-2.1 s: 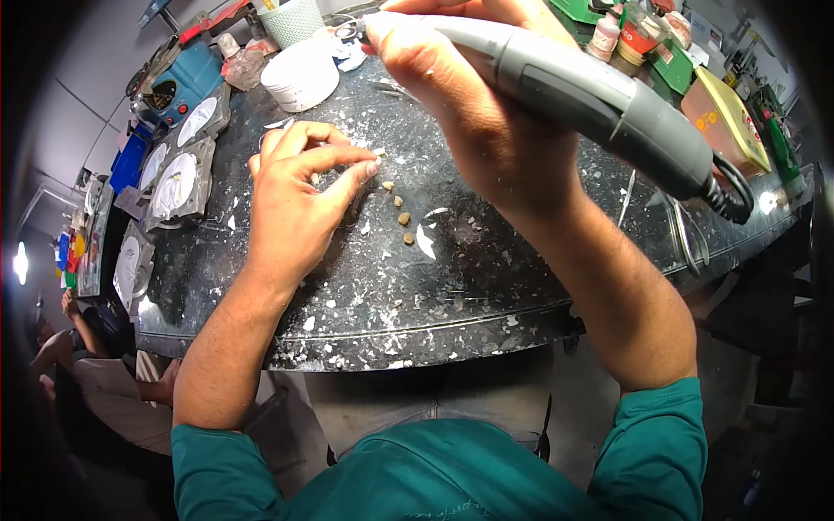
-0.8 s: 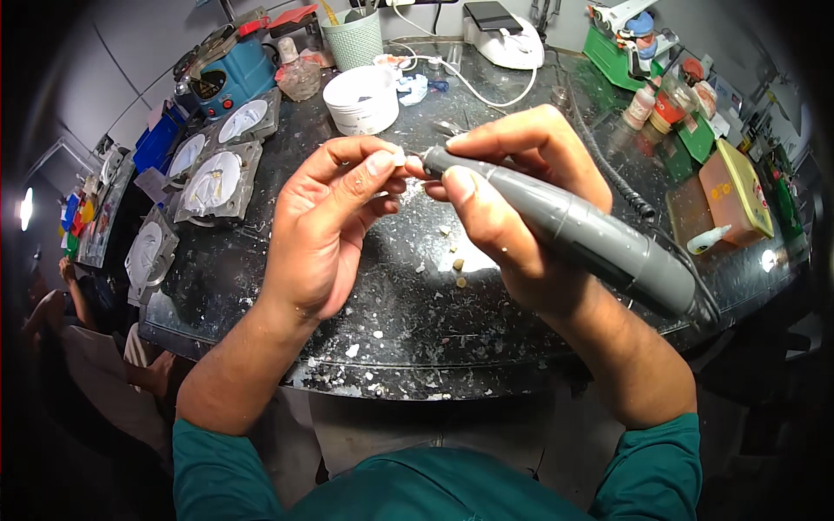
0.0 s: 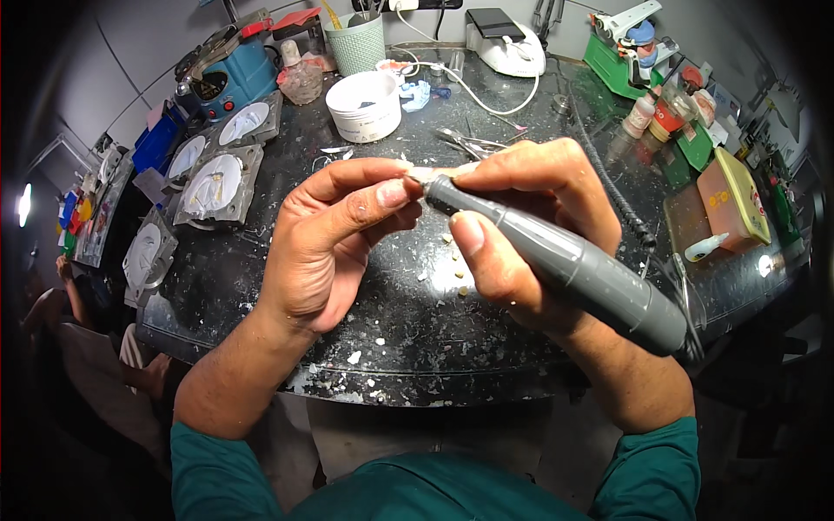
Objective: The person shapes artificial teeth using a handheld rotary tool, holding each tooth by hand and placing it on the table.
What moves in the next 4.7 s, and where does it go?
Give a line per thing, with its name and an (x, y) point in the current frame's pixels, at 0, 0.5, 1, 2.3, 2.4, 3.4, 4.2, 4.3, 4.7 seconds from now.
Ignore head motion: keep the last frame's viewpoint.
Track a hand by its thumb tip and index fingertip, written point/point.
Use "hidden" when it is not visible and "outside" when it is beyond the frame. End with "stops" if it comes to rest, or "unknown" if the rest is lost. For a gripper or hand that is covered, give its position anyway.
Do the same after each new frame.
gray handheld rotary tool: (563, 263) (554, 295) (557, 299) (558, 291) (558, 291) (555, 297) (555, 295) (555, 297) (550, 303)
small ivory artificial tooth: (412, 177) (392, 198) (396, 184) (392, 194) (392, 194) (394, 207) stops
left hand: (381, 187)/(398, 167) (356, 203)/(371, 179) (359, 190)/(383, 157) (366, 209)/(379, 168) (363, 210)/(376, 173) (367, 224)/(362, 195) (370, 223)/(363, 200) stops
right hand: (462, 224)/(480, 170) (456, 260)/(485, 203) (462, 267)/(505, 204) (455, 262)/(490, 202) (454, 262)/(490, 202) (453, 274)/(487, 211) (453, 273)/(482, 215) (451, 274)/(480, 216) (447, 281)/(474, 222)

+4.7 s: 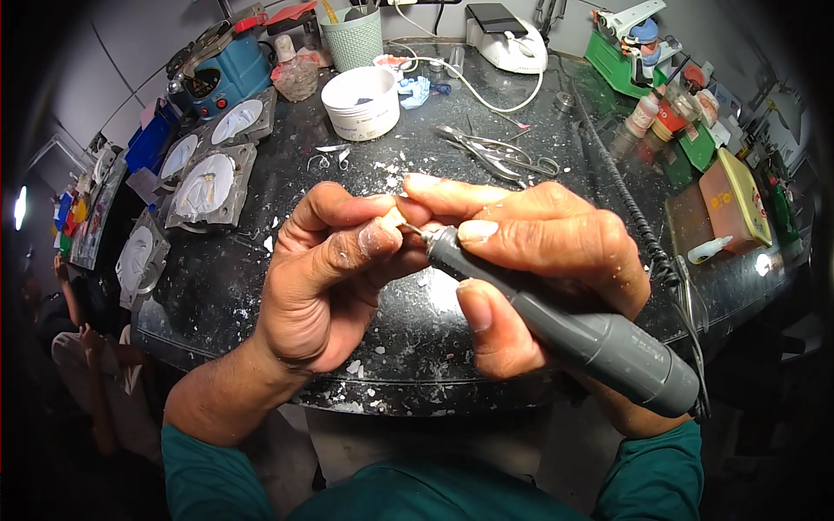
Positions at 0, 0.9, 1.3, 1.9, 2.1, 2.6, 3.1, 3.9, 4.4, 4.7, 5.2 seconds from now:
gray handheld rotary tool: (567, 323) (555, 333) (566, 335) (555, 328) (562, 329) (555, 325) (542, 330) (550, 327) (560, 316) stops
small ivory artificial tooth: (394, 218) (394, 222) (397, 213) (396, 214) (396, 207) (390, 204) (392, 207) (393, 207) (390, 198) (390, 199) (392, 206)
left hand: (367, 236)/(356, 209) (367, 239)/(357, 211) (362, 232)/(362, 204) (365, 233)/(359, 206) (363, 224)/(365, 199) (354, 214)/(369, 181) (359, 223)/(362, 196) (359, 227)/(369, 193) (352, 204)/(373, 181) (352, 211)/(378, 172) (356, 220)/(377, 180)
right hand: (453, 297)/(487, 236) (448, 299)/(484, 240) (447, 299)/(490, 244) (442, 298)/(481, 232) (452, 291)/(490, 235) (445, 291)/(488, 222) (427, 282)/(464, 236) (436, 278)/(470, 231) (454, 269)/(493, 215) (452, 273)/(489, 209) (448, 267)/(478, 206)

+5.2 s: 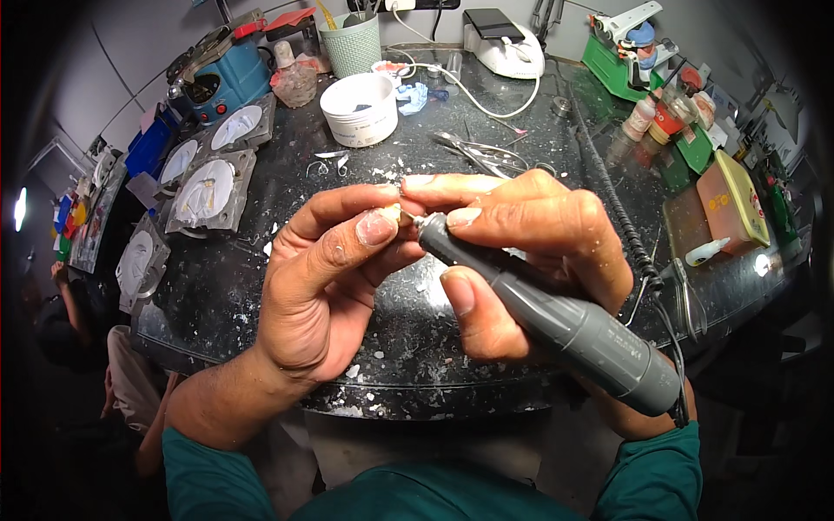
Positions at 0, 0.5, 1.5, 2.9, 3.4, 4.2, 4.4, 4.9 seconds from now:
gray handheld rotary tool: (554, 315) (562, 311) (573, 297) (573, 305) (572, 310) (565, 312) (566, 313) (571, 319)
left hand: (357, 227)/(377, 187) (355, 207)/(385, 169) (369, 228)/(390, 184) (370, 240)/(381, 197) (368, 241)/(379, 199) (366, 240)/(372, 211) stops
right hand: (447, 272)/(476, 213) (455, 272)/(493, 213) (470, 266)/(499, 210) (462, 277)/(489, 221) (456, 285)/(482, 227) (450, 292)/(478, 233) (451, 291)/(479, 232) (460, 304)/(495, 236)

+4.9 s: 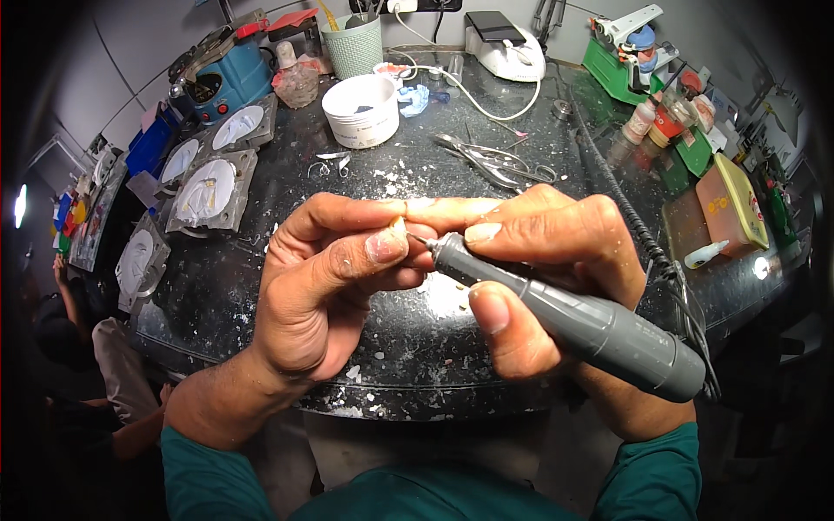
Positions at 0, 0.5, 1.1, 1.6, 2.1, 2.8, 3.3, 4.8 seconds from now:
gray handheld rotary tool: (571, 319) (565, 327) (564, 332) (554, 333) (541, 345) (540, 343) (552, 340) (624, 253)
small ivory artificial tooth: (397, 227) (397, 225) (393, 214) (395, 220) (395, 226) (400, 226) (397, 221) (444, 231)
left hand: (372, 244)/(377, 209) (370, 241)/(378, 202) (371, 233)/(389, 182) (360, 226)/(386, 187) (368, 240)/(372, 202) (371, 243)/(373, 202) (362, 237)/(379, 192) (424, 234)/(433, 219)
right hand: (462, 304)/(496, 237) (449, 300)/(487, 238) (453, 305)/(502, 240) (447, 301)/(497, 230) (437, 299)/(460, 255) (436, 295)/(454, 258) (450, 305)/(491, 253) (529, 162)/(570, 125)

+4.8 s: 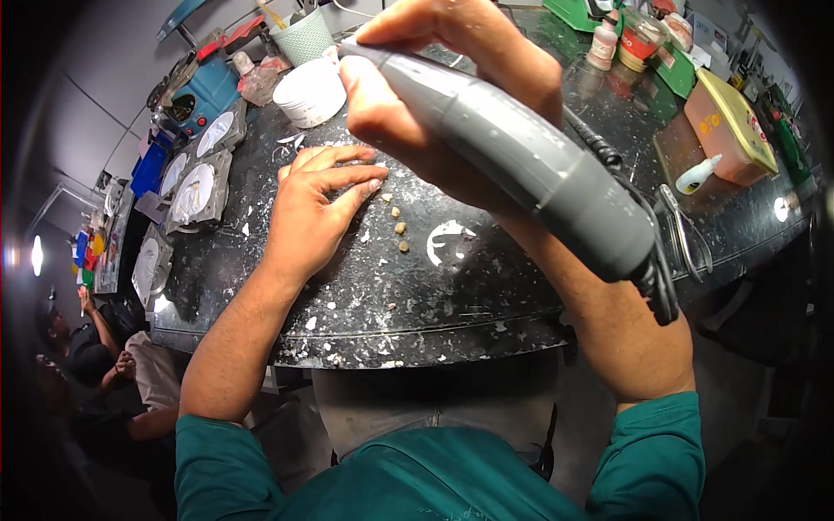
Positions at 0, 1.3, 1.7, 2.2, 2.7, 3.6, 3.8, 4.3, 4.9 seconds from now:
gray handheld rotary tool: (515, 150) (474, 112) (455, 174) (400, 171) (385, 181) (377, 179) (380, 179) (385, 186) (383, 189)
small ivory artificial tooth: hidden hidden (315, 121) (301, 137) (301, 147) (300, 151) stops
left hand: (369, 188)/(377, 173) (368, 132)/(368, 116) (284, 136)/(302, 114) (277, 149)/(301, 117) (279, 170)/(294, 131) (280, 178)/(288, 140) (282, 176)/(289, 141) stops
right hand: (358, 86)/(384, 39) (398, 69)/(415, 39) (344, 146)/(345, 92) (343, 167)/(351, 109) (327, 190)/(343, 128) (318, 196)/(340, 131) (319, 192)/(341, 130) (327, 192)/(335, 137) (324, 194)/(332, 135)

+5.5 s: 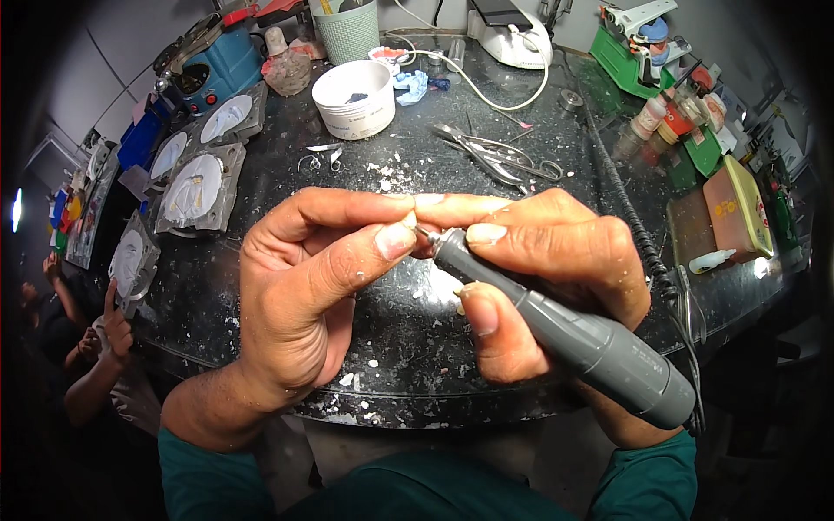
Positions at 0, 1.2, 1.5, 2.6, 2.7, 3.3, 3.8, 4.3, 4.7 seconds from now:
gray handheld rotary tool: (566, 330) (575, 334) (570, 333) (553, 344) (552, 342) (558, 344) (579, 348) (577, 350) (584, 346)
left hand: (380, 239)/(391, 200) (376, 235)/(398, 199) (380, 242)/(393, 201) (363, 227)/(394, 192) (364, 226)/(395, 191) (364, 230)/(394, 194) (384, 255)/(378, 206) (388, 262)/(380, 219) (390, 253)/(380, 208)
right hand: (456, 300)/(507, 237) (458, 307)/(506, 240) (460, 296)/(498, 237) (449, 310)/(493, 246) (447, 309)/(489, 244) (439, 297)/(480, 254) (470, 321)/(526, 248) (461, 316)/(510, 249) (460, 328)/(515, 249)

